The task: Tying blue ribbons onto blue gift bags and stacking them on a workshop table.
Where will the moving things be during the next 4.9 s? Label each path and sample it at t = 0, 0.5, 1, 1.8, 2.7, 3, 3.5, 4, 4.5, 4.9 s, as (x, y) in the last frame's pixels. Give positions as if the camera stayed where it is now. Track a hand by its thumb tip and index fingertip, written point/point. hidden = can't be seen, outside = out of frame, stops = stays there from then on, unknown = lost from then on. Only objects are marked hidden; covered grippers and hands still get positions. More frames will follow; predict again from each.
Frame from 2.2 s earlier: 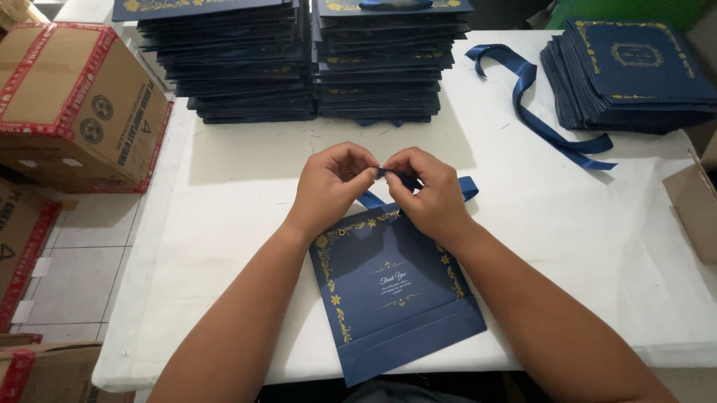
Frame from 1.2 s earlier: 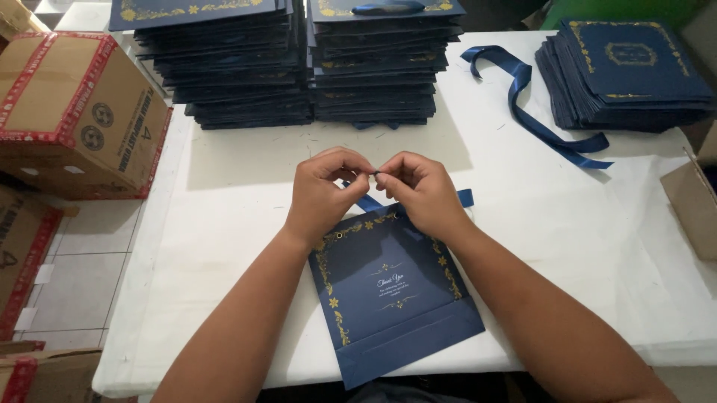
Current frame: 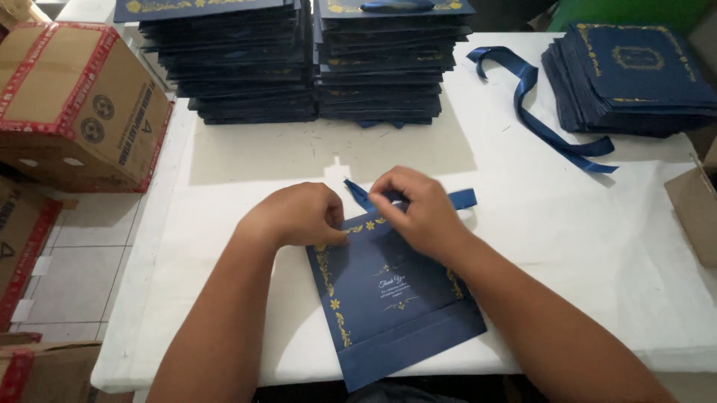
navy gift bag with gold floral border: (394, 293) (417, 236) (419, 236) (416, 233) (430, 266) (408, 286) (408, 295) (391, 299) (394, 293) (394, 293)
blue satin ribbon: (403, 201) (436, 167) (435, 167) (433, 166) (364, 203) (385, 238) (392, 253) (391, 254) (399, 240) (380, 210)
left hand: (345, 241)/(335, 230) (360, 210)/(371, 208) (355, 206)/(377, 206) (362, 222)/(373, 216) (317, 179)/(317, 179) (310, 153)/(299, 124) (346, 211)/(336, 216) (355, 199)/(349, 202) (384, 254)/(380, 238) (369, 205)/(366, 213)
right hand: (371, 193)/(371, 193) (377, 207)/(381, 207) (374, 205)/(382, 211) (369, 211)/(375, 212) (360, 238)/(383, 209) (407, 169)/(403, 157) (395, 204)/(406, 210) (405, 179)/(413, 181) (409, 166)/(415, 176) (395, 217)/(396, 205)

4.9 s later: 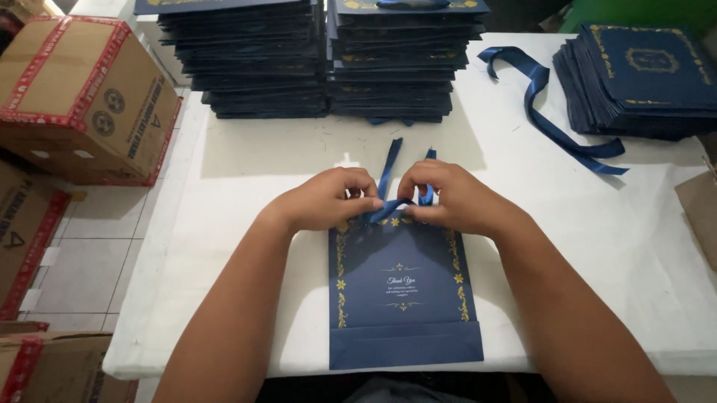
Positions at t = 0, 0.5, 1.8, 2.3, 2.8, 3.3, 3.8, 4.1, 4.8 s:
blue satin ribbon: (392, 206) (396, 218) (391, 220) (402, 211) (395, 218) (396, 205) (393, 195) stops
left hand: (380, 202)/(376, 210) (391, 185)/(359, 201) (362, 147)/(344, 153) (407, 205)/(403, 202) (406, 193)/(406, 188) (376, 151)/(371, 140) (381, 149)/(387, 134) (394, 152)/(398, 137) (371, 137)/(386, 124)
right hand: (405, 214)/(406, 203) (418, 178)/(443, 196) (401, 158)/(415, 155) (400, 156)/(405, 152) (402, 153)/(406, 148) (396, 145)/(395, 143) (378, 149)/(386, 139) (392, 144)/(399, 134) (383, 145)/(383, 147)

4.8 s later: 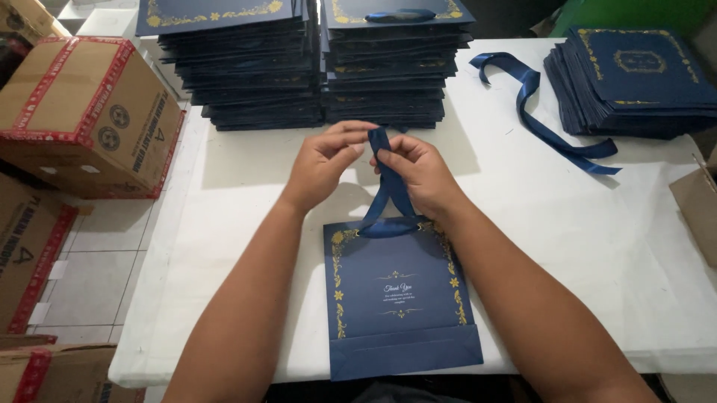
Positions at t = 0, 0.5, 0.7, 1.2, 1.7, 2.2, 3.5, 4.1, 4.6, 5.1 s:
navy gift bag with gold floral border: (399, 296) (399, 296) (399, 296) (393, 291) (390, 253) (393, 218) (382, 243) stops
blue satin ribbon: (389, 196) (389, 202) (387, 198) (374, 198) (361, 153) (380, 146) (369, 161) (357, 172) (363, 167) (366, 168)
left hand: (364, 144)/(379, 131) (382, 177)/(385, 163) (380, 159)/(380, 155) (368, 128)/(369, 131) (338, 113)/(341, 118) (373, 143)/(369, 142) (354, 169)/(352, 121) (352, 176)/(344, 112) (360, 170)/(349, 101) (370, 176)/(367, 109)
right hand: (377, 151)/(377, 154) (368, 171)/(375, 168) (367, 166)/(371, 164) (370, 155)/(375, 152) (372, 169)/(361, 175) (382, 148)/(367, 126) (368, 166)/(370, 172) (363, 173)/(365, 177) (376, 168)/(375, 171) (377, 170)/(376, 175)

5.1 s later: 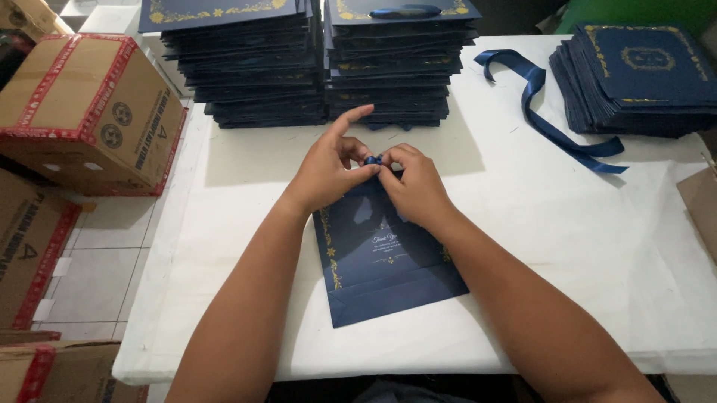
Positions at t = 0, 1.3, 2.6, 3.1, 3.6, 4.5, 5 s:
left hand: (375, 174)/(372, 106) (369, 166)/(370, 110) (381, 160)/(384, 149) (383, 169)/(386, 154) (375, 154)/(380, 151) (376, 138)/(380, 140) (374, 154)/(378, 151)
right hand: (382, 168)/(381, 173) (379, 160)/(382, 170) (388, 153)/(388, 151) (386, 158)/(389, 156) (386, 156)/(385, 153) (397, 155)/(399, 153) (386, 161)/(390, 163)

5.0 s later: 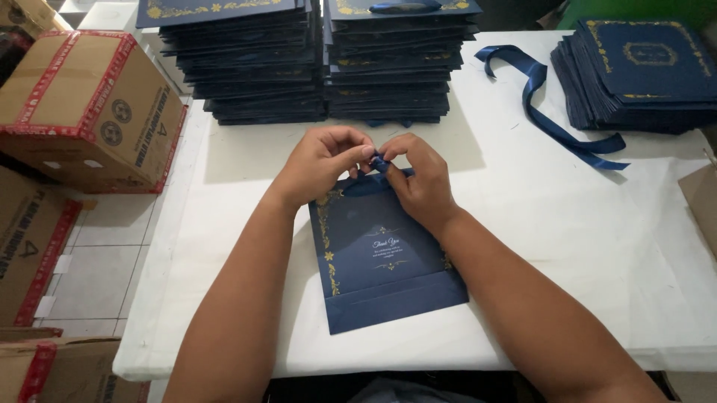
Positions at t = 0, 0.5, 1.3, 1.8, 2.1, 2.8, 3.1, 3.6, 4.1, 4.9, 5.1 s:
navy gift bag with gold floral border: (385, 251) (384, 255) (386, 258) (387, 255) (386, 255) (385, 255) (385, 256) (384, 256) (384, 257) (386, 258) (406, 242)
blue satin ribbon: (376, 170) (370, 169) (367, 174) (385, 172) (383, 175) (382, 172) (384, 162) (384, 162) (384, 169) (384, 166) (405, 153)
left hand: (372, 151)/(376, 148) (365, 133)/(373, 138) (359, 123)/(371, 106) (391, 155)/(397, 159) (386, 156)/(393, 159) (384, 153)/(388, 152) (384, 152)/(385, 162) (382, 151)/(384, 163) (385, 159)/(392, 167) (390, 154)/(395, 155) (381, 151)/(369, 164)
right hand: (385, 158)/(388, 160) (379, 162)/(384, 144) (375, 152)/(376, 149) (381, 158)/(382, 128) (389, 156)/(394, 146) (390, 144)/(392, 136) (410, 124)/(409, 132) (404, 136)/(402, 139) (401, 144)/(394, 128) (401, 144)/(400, 141) (429, 110)/(429, 105)

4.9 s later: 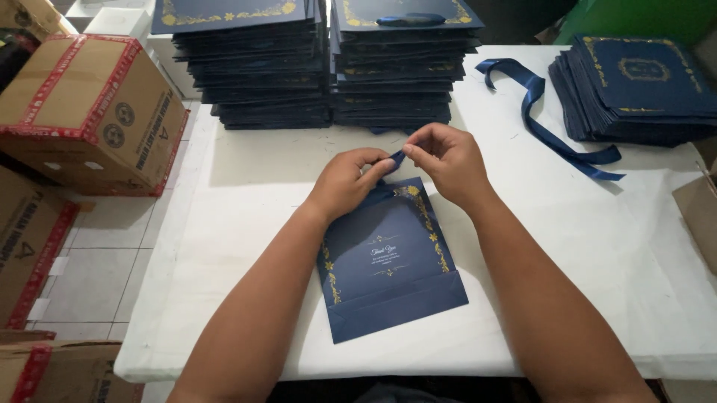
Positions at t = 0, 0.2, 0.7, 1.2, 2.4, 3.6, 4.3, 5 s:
navy gift bag with gold floral border: (388, 260) (409, 244) (487, 247) (484, 268) (458, 218) (472, 218) outside outside
blue satin ribbon: (388, 170) (410, 157) (532, 213) (479, 265) (438, 236) (458, 224) hidden hidden
left hand: (394, 158)/(398, 160) (386, 155)/(374, 167) (433, 234)/(435, 210) (433, 314)/(418, 317) (432, 264)/(398, 254) (394, 197)/(396, 192) (403, 214)/(398, 186) (403, 222)/(402, 196)
right hand: (405, 149)/(403, 146) (433, 116)/(434, 112) (628, 181)/(640, 171) (480, 243)/(495, 234) (482, 260)/(505, 235) (499, 276)/(667, 173) (542, 7)/outside (367, 37)/outside

